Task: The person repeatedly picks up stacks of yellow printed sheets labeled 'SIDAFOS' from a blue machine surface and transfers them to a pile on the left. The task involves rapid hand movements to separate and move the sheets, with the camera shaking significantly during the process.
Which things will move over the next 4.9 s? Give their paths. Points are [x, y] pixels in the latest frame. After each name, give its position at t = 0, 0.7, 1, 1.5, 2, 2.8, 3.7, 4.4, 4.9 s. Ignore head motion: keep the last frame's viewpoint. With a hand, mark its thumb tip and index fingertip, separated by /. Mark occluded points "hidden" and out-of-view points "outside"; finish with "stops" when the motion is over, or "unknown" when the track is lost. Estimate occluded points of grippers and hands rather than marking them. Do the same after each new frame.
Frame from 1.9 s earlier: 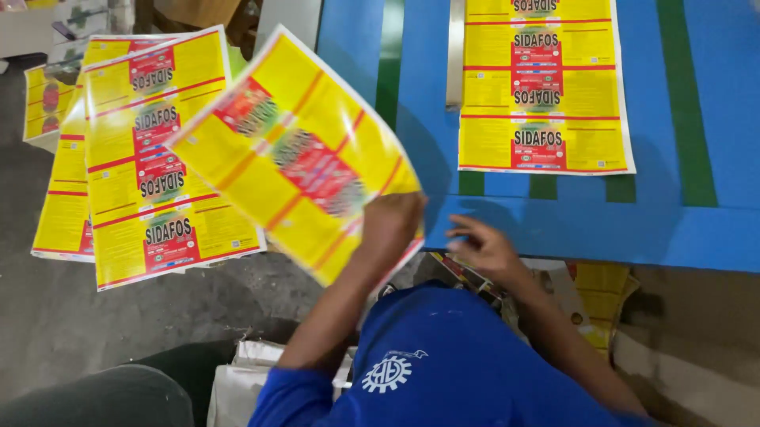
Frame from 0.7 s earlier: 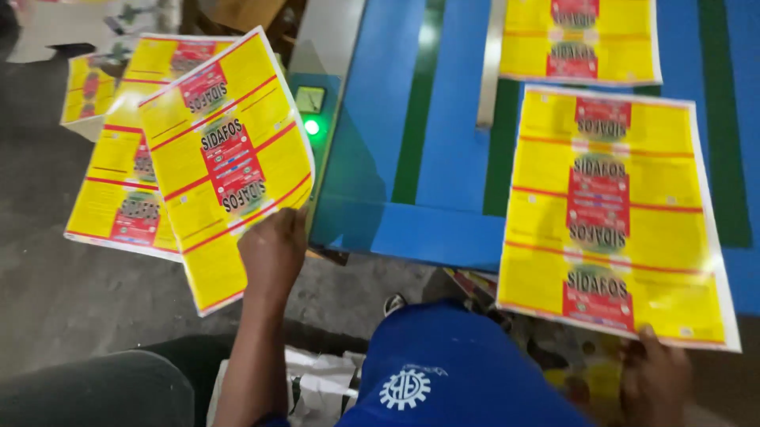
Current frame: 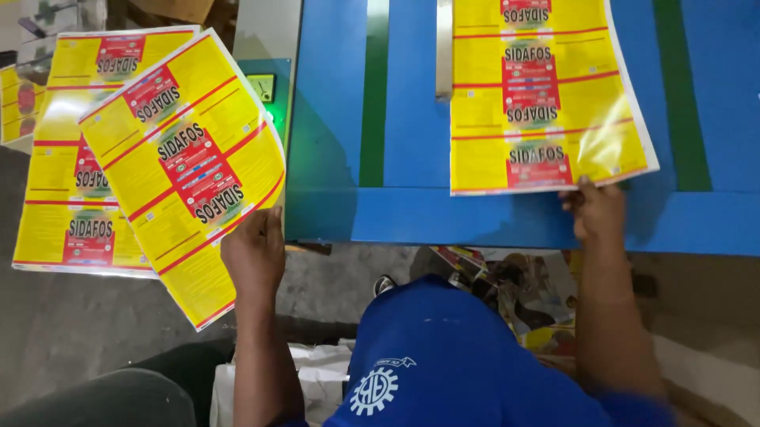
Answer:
yellow SIDAFOS sheet: [534, 83] [476, 41] [476, 41] [476, 41] hidden hidden hidden hidden hidden
yellow SIDAFOS sheet: [194, 172] [336, 166] [488, 124] [554, 160] [540, 94] [537, 23] [537, 23] hidden hidden
yellow SIDAFOS sheet: [77, 160] [77, 160] [77, 160] [112, 148] [190, 164] [419, 142] [552, 141] [552, 42] [552, 42]
yellow SIDAFOS sheet: hidden hidden hidden hidden [81, 167] [81, 167] [168, 142] [272, 172] [458, 134]
left hand: [278, 208]/[271, 225] [451, 212]/[437, 190] [224, 209]/[192, 193] [145, 258]/[145, 271] [282, 209]/[276, 222] [319, 183]/[302, 173] [234, 217]/[230, 228] [388, 200]/[383, 198] [265, 211]/[256, 180]
right hand: [583, 174]/[581, 167] [462, 223]/[459, 220] [571, 232]/[573, 234] [616, 275]/[616, 268] [586, 192]/[583, 188] [515, 226]/[510, 226] [598, 260]/[598, 251] [467, 231]/[469, 214] [540, 231]/[538, 228]

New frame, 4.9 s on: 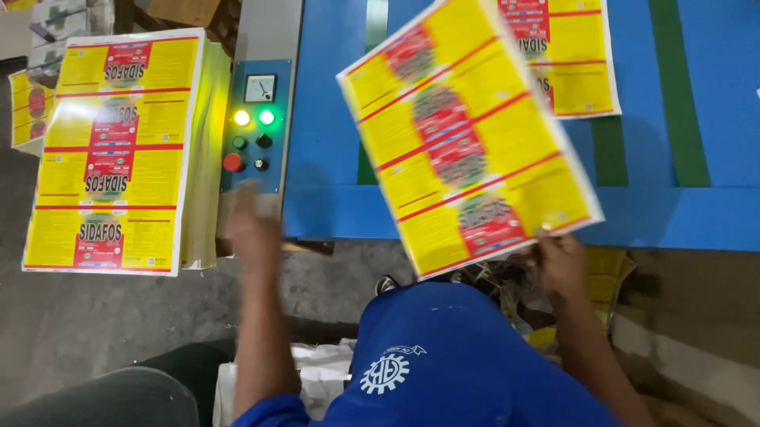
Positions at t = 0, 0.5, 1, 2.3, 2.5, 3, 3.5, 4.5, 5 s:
yellow SIDAFOS sheet: [454, 136] [570, 157] [544, 123] [486, 22] [486, 22] hidden hidden hidden hidden
yellow SIDAFOS sheet: [113, 148] [136, 135] [187, 147] [430, 141] [490, 136] [552, 149] [535, 85] [538, 25] hidden
yellow SIDAFOS sheet: hidden hidden [76, 163] [76, 163] [76, 163] [136, 143] [149, 151] [432, 134] [553, 144]
yellow SIDAFOS sheet: hidden hidden hidden hidden hidden hidden [73, 238] [73, 238] [130, 147]
left hand: [266, 214]/[257, 183] [160, 247]/[161, 263] [248, 214]/[240, 228] [237, 211]/[216, 197] [196, 243]/[138, 246] [178, 231]/[169, 250] [211, 225]/[204, 238] [289, 194]/[278, 180] [189, 227]/[180, 242]
right hand: [539, 231]/[537, 228] [620, 278]/[618, 272] [589, 237]/[588, 231] [530, 224]/[527, 228] [585, 232]/[584, 230] [617, 265]/[614, 261] [583, 174]/[581, 168] [529, 210]/[525, 214] [617, 257]/[615, 251]

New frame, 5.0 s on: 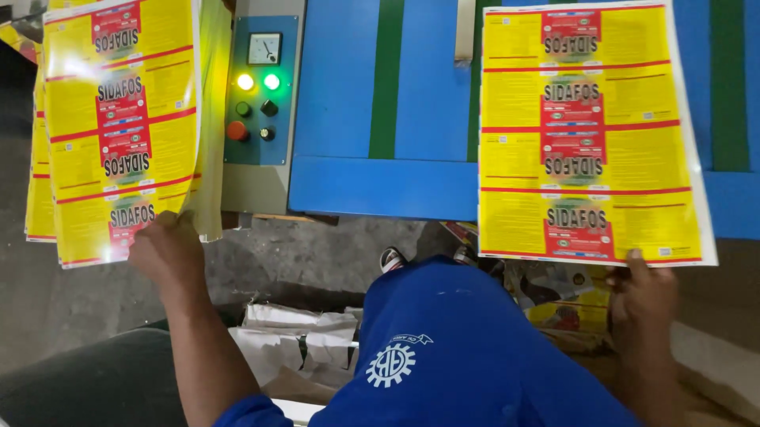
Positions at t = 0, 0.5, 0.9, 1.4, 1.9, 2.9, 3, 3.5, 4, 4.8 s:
yellow SIDAFOS sheet: [577, 130] [559, 68] [402, 141] [402, 141] [402, 141] hidden hidden hidden hidden hidden
yellow SIDAFOS sheet: [122, 126] [132, 134] [127, 140] [128, 149] [133, 150] [585, 71] [578, 43] outside outside hidden
yellow SIDAFOS sheet: hidden hidden hidden hidden hidden [149, 134] [146, 132] [153, 135] [344, 136] [569, 99]
yellow SIDAFOS sheet: hidden hidden hidden hidden hidden [47, 178] [47, 178] [47, 178] [47, 178] [124, 121]
left hand: [189, 211]/[180, 226] [215, 211]/[207, 229] [236, 219]/[235, 219] [250, 219]/[252, 220] [225, 206]/[229, 203] [251, 214]/[243, 212] [246, 210]/[238, 216] [247, 207]/[246, 206] [414, 169]/[397, 146] [181, 221]/[178, 232]
right hand: [633, 250]/[631, 244] [610, 168]/[605, 166] [375, 150]/[366, 122] [177, 210]/[186, 187] [248, 140]/[240, 85] [627, 176]/[619, 171] [612, 154]/[607, 147] [586, 117]/[584, 117] [470, 188]/[464, 182] [613, 219]/[617, 210]

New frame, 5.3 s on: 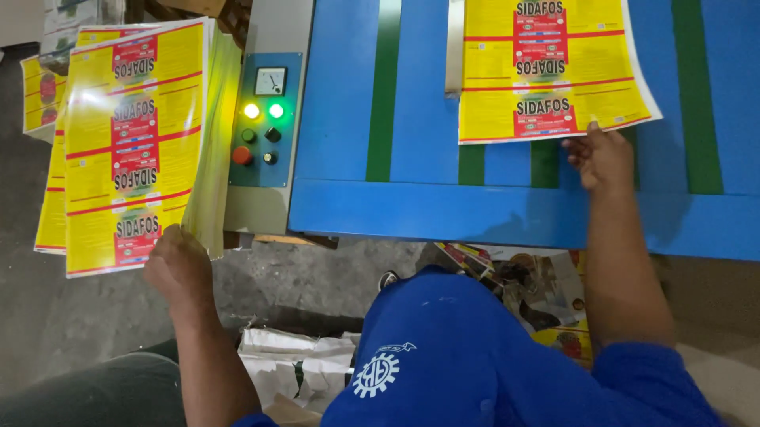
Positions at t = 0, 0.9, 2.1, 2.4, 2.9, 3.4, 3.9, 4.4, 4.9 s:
yellow SIDAFOS sheet: [543, 42] outside hidden hidden hidden hidden hidden hidden hidden
yellow SIDAFOS sheet: [135, 145] [368, 170] [549, 59] [549, 59] [549, 59] [549, 59] hidden hidden hidden
yellow SIDAFOS sheet: [51, 208] [51, 208] [162, 148] [199, 166] [308, 199] [525, 150] [542, 80] [504, 31] [504, 31]
yellow SIDAFOS sheet: hidden hidden [45, 217] [45, 217] [45, 217] [45, 217] [123, 129] [94, 161] [312, 169]
left hand: [183, 231]/[185, 244] [231, 212]/[218, 195] [210, 240]/[214, 240] [343, 185]/[340, 190] [346, 201]/[341, 193] [159, 248]/[144, 239] [179, 236]/[176, 245] [191, 250]/[191, 253] [436, 196]/[416, 181]
right hand: [592, 122]/[585, 121] [527, 219]/[523, 218] [614, 207]/[611, 200] [445, 226]/[436, 212] [468, 206]/[461, 204] [644, 284]/[643, 276] [615, 204]/[614, 192] [602, 177]/[600, 171] [449, 203]/[444, 206]

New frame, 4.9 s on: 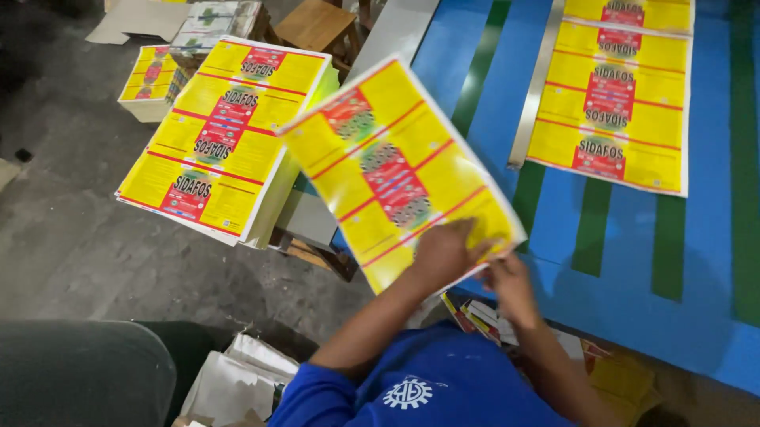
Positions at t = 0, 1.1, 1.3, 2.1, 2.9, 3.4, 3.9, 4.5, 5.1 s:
yellow SIDAFOS sheet: [397, 185] [625, 174] [625, 163] [610, 88] [610, 88] hidden hidden hidden hidden
yellow SIDAFOS sheet: [226, 126] [282, 118] [290, 123] [409, 152] [602, 227] [618, 149] [643, 92] [643, 92] hidden
yellow SIDAFOS sheet: hidden hidden [218, 124] [218, 124] [240, 108] [250, 121] [354, 139] [551, 172] [634, 191]
yellow SIDAFOS sheet: hidden hidden hidden hidden hidden hidden [243, 107] [243, 107] [267, 105]
left hand: [489, 242]/[474, 224] [260, 217]/[251, 230] [261, 216]/[258, 222] [459, 238]/[451, 205] [239, 219]/[235, 227] [236, 213]/[231, 223] [418, 219]/[418, 216] [304, 204]/[276, 186] [240, 208]/[239, 216]
right hand: [492, 256]/[486, 257] [660, 278]/[661, 270] [660, 270]/[657, 266] [506, 272]/[500, 279] [645, 368]/[646, 363] [646, 245]/[642, 242] [499, 268]/[497, 258] [602, 306]/[604, 299] [645, 341]/[646, 331]

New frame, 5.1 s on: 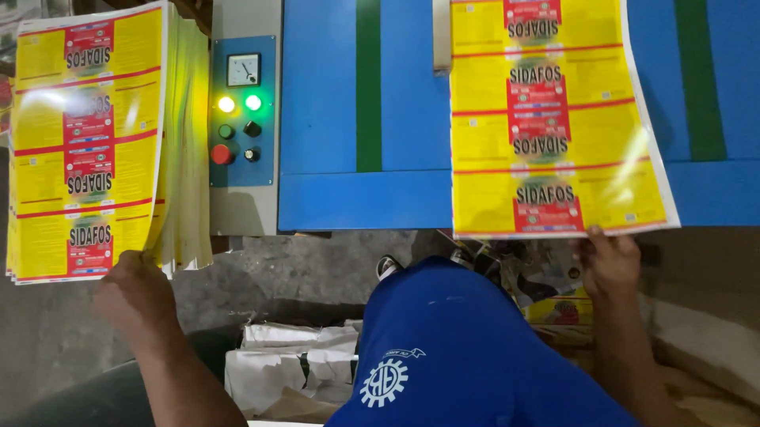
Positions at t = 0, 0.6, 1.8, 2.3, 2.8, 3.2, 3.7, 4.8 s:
yellow SIDAFOS sheet: [543, 109] [515, 6] [515, 6] hidden hidden hidden hidden hidden
yellow SIDAFOS sheet: [89, 142] [98, 164] [555, 131] [533, 81] [524, 6] outside outside hidden
yellow SIDAFOS sheet: hidden [11, 220] [83, 147] [100, 152] [88, 157] [180, 147] [390, 120] [517, 15]
yellow SIDAFOS sheet: hidden hidden hidden hidden hidden [47, 172] [47, 172] [73, 156]
left hand: [139, 262]/[145, 270] [195, 244]/[193, 248] [167, 260]/[152, 266] [166, 249]/[158, 266] [139, 263]/[141, 272] [316, 194]/[317, 193] [285, 194]/[275, 185] [139, 254]/[139, 257]
right hand: [595, 227]/[594, 216] [575, 156]/[573, 147] [617, 248]/[616, 244] [584, 178]/[581, 173] [581, 97]/[575, 97] [408, 207]/[405, 188] [499, 195]/[495, 191] [580, 113]/[573, 110]

